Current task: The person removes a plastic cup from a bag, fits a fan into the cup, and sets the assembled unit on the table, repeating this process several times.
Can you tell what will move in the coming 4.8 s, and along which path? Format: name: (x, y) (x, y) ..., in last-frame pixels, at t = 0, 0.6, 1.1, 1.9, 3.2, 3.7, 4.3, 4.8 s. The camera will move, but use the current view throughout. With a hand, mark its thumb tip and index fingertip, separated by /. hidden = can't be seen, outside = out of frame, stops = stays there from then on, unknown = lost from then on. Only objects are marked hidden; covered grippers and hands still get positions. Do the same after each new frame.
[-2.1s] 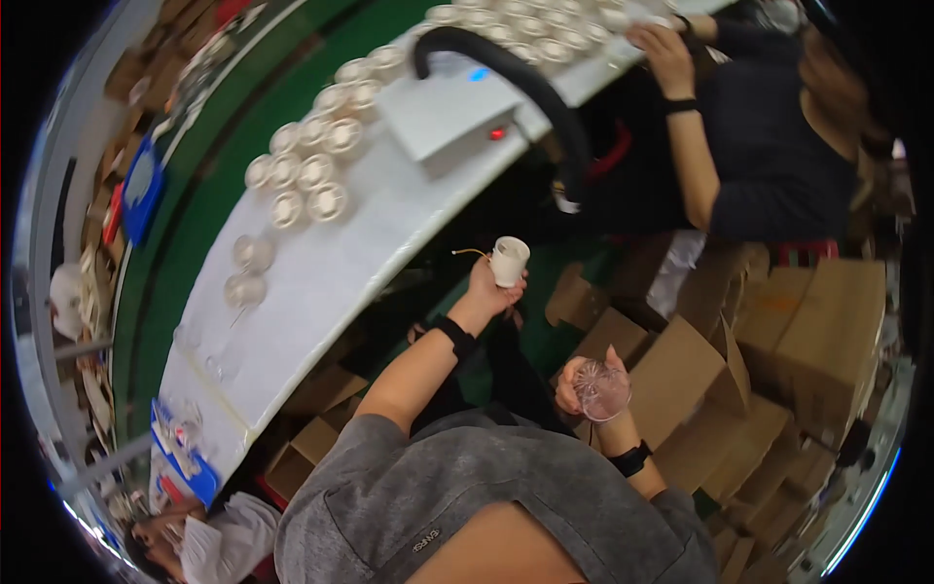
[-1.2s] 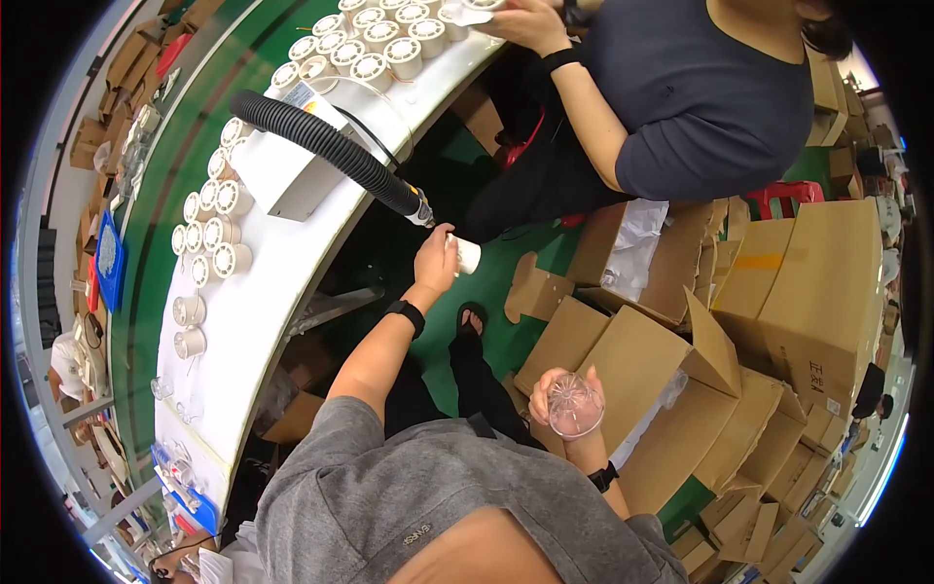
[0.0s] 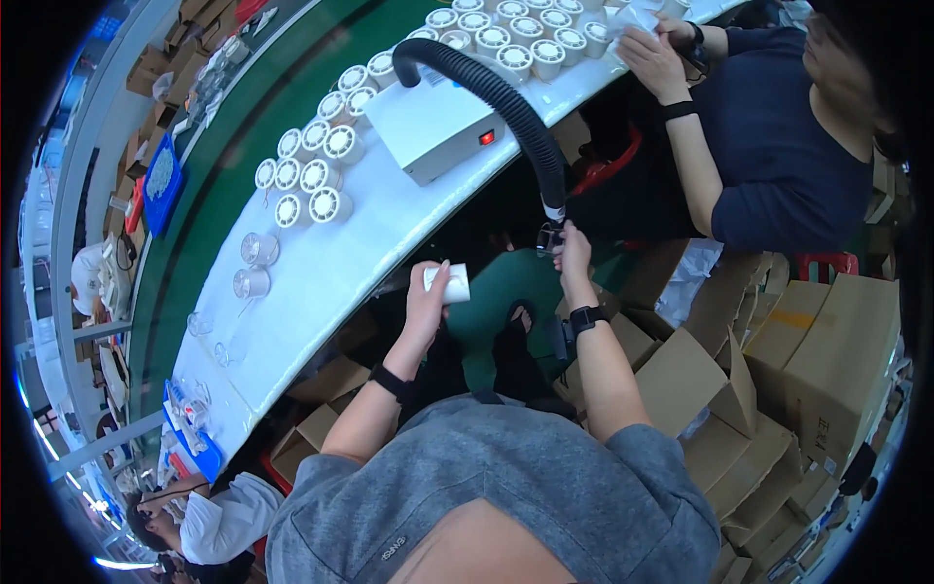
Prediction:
white cylindrical fan: (450, 283) (443, 283) (406, 316) (427, 330) (380, 354) (233, 237) (235, 244) (235, 244)
clear plastic cup: (552, 239) (466, 293) (443, 312) (455, 334) (384, 356) (233, 236) stops
white cylindrical fan: (267, 175) (267, 175) (267, 175) (267, 175) (267, 175) (251, 183) (232, 193) (269, 390)
left hand: (445, 266)/(445, 269) (440, 274)/(430, 263) (373, 306)/(392, 288) (391, 304)/(417, 296) (324, 358)/(368, 300) (250, 372)/(260, 358) (249, 353)/(258, 341) (251, 392)/(252, 374)
right hand: (570, 221)/(559, 232) (471, 305)/(481, 262) (451, 319)/(448, 281) (465, 343)/(457, 307) (390, 363)/(390, 318) (238, 236)/(228, 208) (231, 192)/(237, 179) (231, 356)/(226, 343)

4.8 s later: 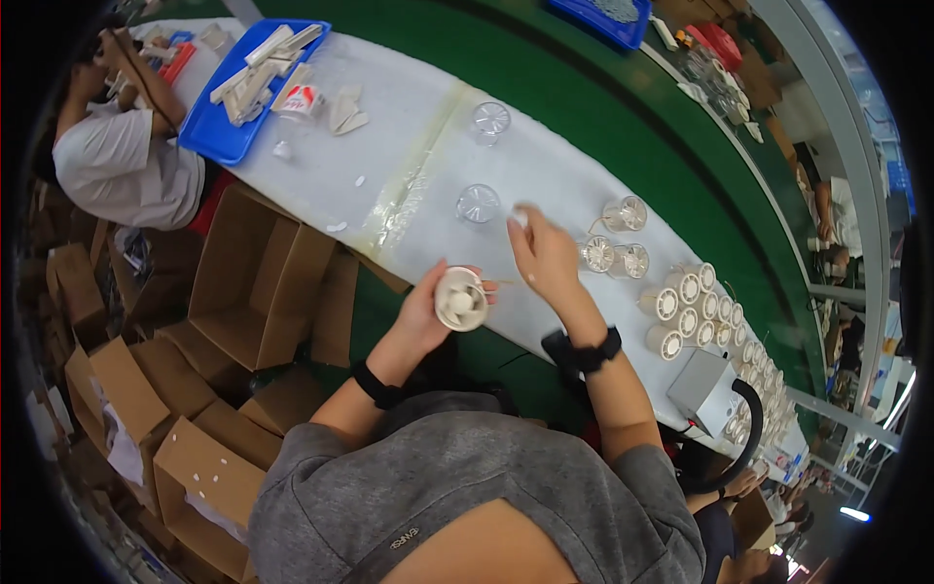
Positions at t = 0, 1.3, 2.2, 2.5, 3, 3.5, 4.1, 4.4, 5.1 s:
white cylindrical fan: (461, 299) (620, 492) (614, 442) (603, 446) (591, 437) (580, 427) (612, 444) (613, 454) (607, 471)
clear plastic cup: (477, 204) (597, 519) (590, 530) (593, 531) (600, 473) (609, 427) (617, 503) (631, 496) (610, 477)
left hand: (441, 263)/(482, 273) (627, 500)/(643, 484) (626, 434)/(623, 448) (620, 435)/(616, 446) (609, 431)/(603, 437) (599, 421)/(598, 434) (628, 454)/(628, 442) (626, 466)/(635, 450) (634, 458)/(627, 462)
right hand: (500, 233)/(506, 209) (628, 506)/(627, 479) (606, 536)/(604, 515) (604, 538)/(605, 521) (615, 482)/(609, 467) (625, 436)/(615, 425) (634, 516)/(636, 499) (627, 507)/(655, 501) (602, 499)/(638, 484)

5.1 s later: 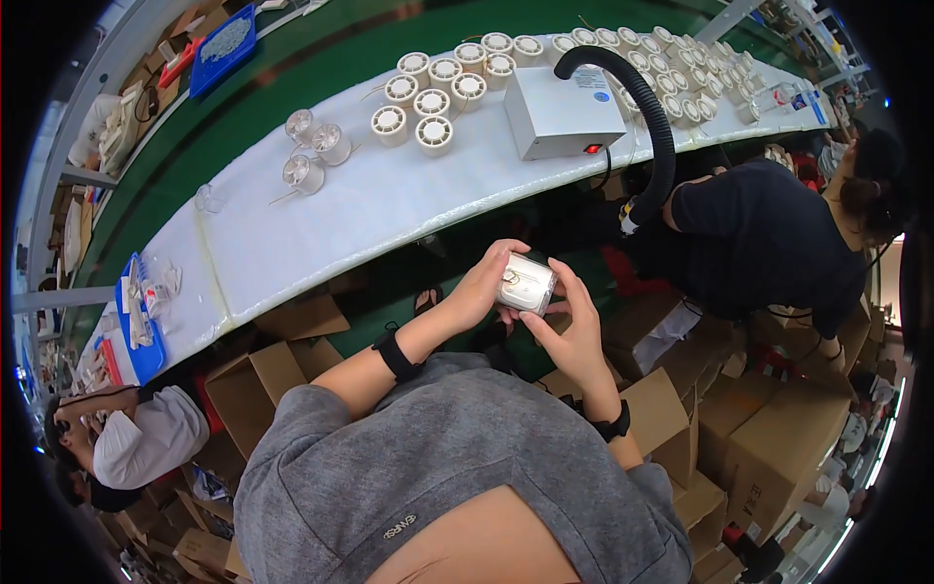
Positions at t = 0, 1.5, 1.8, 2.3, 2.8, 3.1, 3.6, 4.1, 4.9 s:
white cylindrical fan: (524, 283) (525, 295) (528, 297) (527, 292) (367, 151) (336, 114) stops
clear plastic cup: (530, 286) (533, 297) (533, 299) (532, 294) (374, 149) (336, 114) stops
white cylindrical fan: (401, 92) (401, 92) (401, 92) (401, 92) (401, 92) (401, 92) (410, 87) (343, 220) (255, 305)
left hand: (501, 245)/(526, 255) (493, 249)/(526, 264) (487, 252)/(534, 258) (486, 261)/(532, 232) (312, 228)/(349, 210) (274, 272)/(296, 263) (298, 246)/(315, 244) (322, 191)/(362, 185) (237, 301)/(261, 277)
right hand: (531, 316)/(553, 261) (537, 322)/(557, 265) (528, 331)/(553, 271) (523, 325)/(548, 268) (386, 171)/(392, 122) (343, 113)/(352, 83) (408, 103)/(428, 79) (341, 182)/(338, 196) (219, 177)/(220, 186)

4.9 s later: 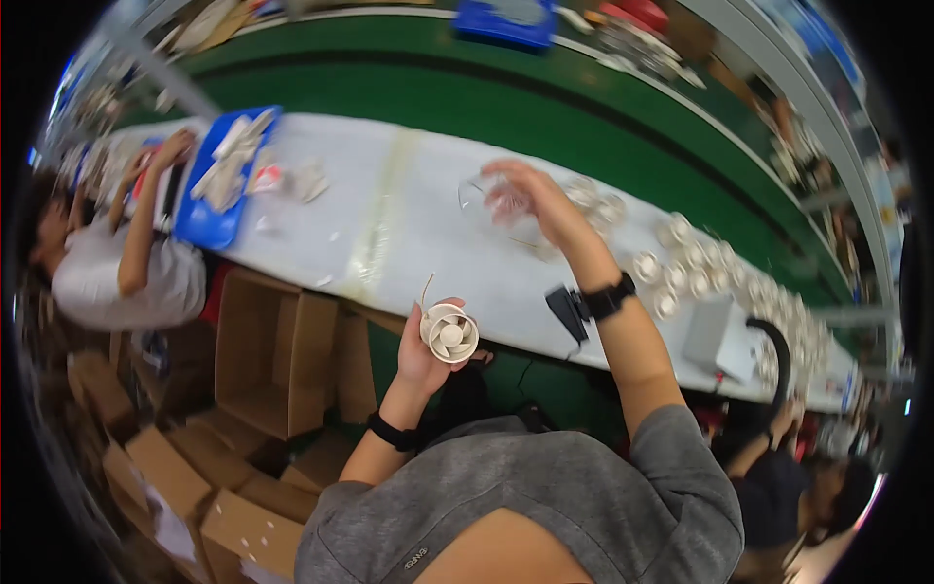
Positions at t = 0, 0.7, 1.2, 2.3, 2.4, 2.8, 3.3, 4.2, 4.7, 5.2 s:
white cylindrical fan: (450, 334) (651, 421) (647, 433) (648, 450) (652, 449) (660, 449) (658, 459) (663, 486) (670, 490) (672, 495)
clear plastic cup: (476, 196) (623, 537) (635, 547) (648, 423) (645, 433) (673, 487) (662, 479) (658, 488) (665, 490) (668, 496)
left hand: (415, 302)/(466, 306) (647, 409)/(650, 424) (651, 414)/(646, 423) (654, 437)/(653, 431) (654, 446)/(654, 430) (650, 451)/(668, 434) (657, 457)/(665, 433) (672, 464)/(671, 454) (679, 481)/(675, 462) (677, 489)/(684, 468)
right hand: (510, 179)/(489, 178) (651, 528)/(638, 518) (658, 539)/(649, 528) (661, 427)/(651, 418) (662, 432)/(651, 426) (684, 490)/(690, 477) (667, 490)/(676, 466) (646, 502)/(675, 479) (648, 504)/(673, 481) (648, 507)/(678, 487)

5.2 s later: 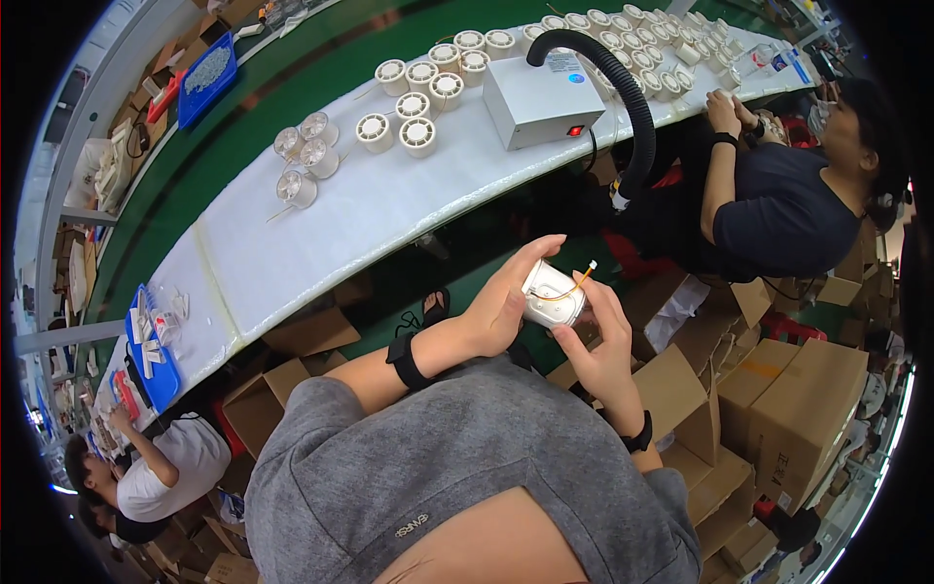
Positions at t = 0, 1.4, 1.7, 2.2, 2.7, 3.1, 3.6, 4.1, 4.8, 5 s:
white cylindrical fan: (290, 145) (290, 145) (285, 145) (225, 146) (187, 168) stops
clear plastic cup: (290, 145) (290, 145) (285, 145) (225, 146) (187, 168) stops
white cylindrical fan: (318, 130) (298, 128) (279, 51) (224, 103) (196, 102) (196, 102) (217, 117) (190, 163) stops
clear plastic cup: (318, 130) (298, 128) (279, 51) (224, 103) (196, 102) (196, 102) (217, 117) (190, 163) stops
white cylindrical fan: (552, 295) (388, 113) (324, 63) (277, 114) (247, 106) (247, 106) (247, 106) (247, 106) (208, 138) (198, 151)
clear plastic cup: (556, 298) (388, 113) (324, 63) (277, 114) (247, 106) (247, 106) (247, 106) (247, 106) (208, 138) (198, 151)
assembled fan in clear cup: (296, 188) (296, 188) (296, 188) (296, 188) (268, 143) (223, 148) (192, 181) stops
assembled fan in clear cup: (320, 159) (320, 159) (280, 160) (217, 165) (202, 191) stops
left hand: (518, 286)/(557, 251) (354, 173)/(338, 143) (293, 168)/(270, 142) (230, 149)/(211, 134) (207, 165)/(190, 164) (254, 260)/(239, 252) (319, 295)/(292, 297) (324, 296)/(299, 299) (326, 295)/(296, 295) (325, 290)/(294, 288)
right hand: (557, 328)/(576, 277) (343, 126)/(320, 111) (285, 73)/(271, 55) (258, 111)/(239, 90) (285, 150)/(269, 140) (223, 144)/(218, 128) (239, 117)/(249, 104) (251, 120)/(245, 100) (208, 139)/(205, 131) (186, 124)/(185, 118)

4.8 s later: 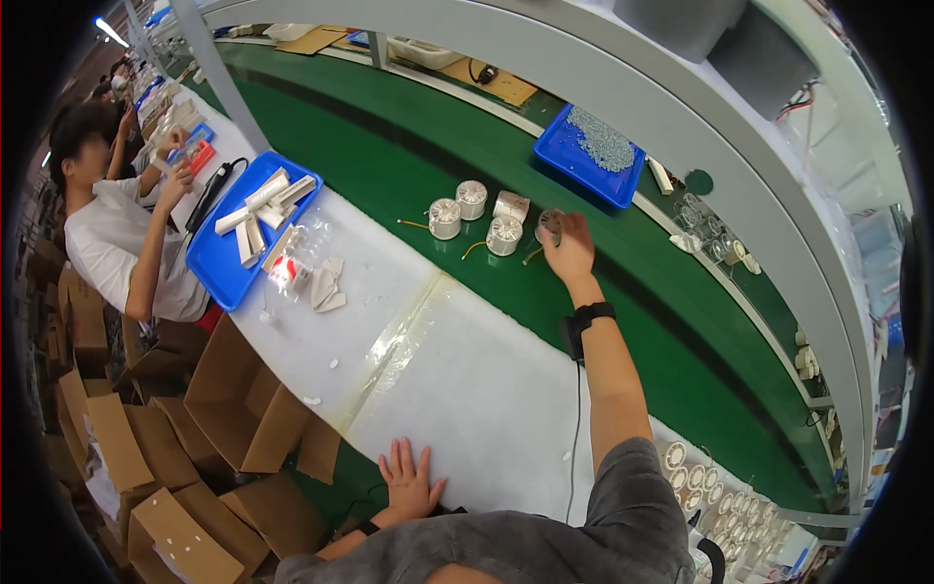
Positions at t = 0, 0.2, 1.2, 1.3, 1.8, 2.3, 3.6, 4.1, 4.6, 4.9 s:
white cylindrical fan: (550, 229) (464, 222) stops
clear plastic cup: (550, 229) (464, 222) stops
clear plastic cup: hidden hidden hidden hidden hidden hidden outside outside (525, 449) hidden
clear plastic bag: hidden hidden hidden hidden hidden hidden outside outside (581, 533) (576, 517)
left hand: (443, 481)/(425, 450) (448, 480)/(432, 448) outside/(405, 581) outside outside outside outside outside (539, 439)/(528, 436) (551, 452)/(537, 452)
right hand: (549, 228)/(557, 217) (581, 226)/(586, 213) outside outside outside outside outside outside (601, 548)/(593, 540) (605, 523)/(594, 517)

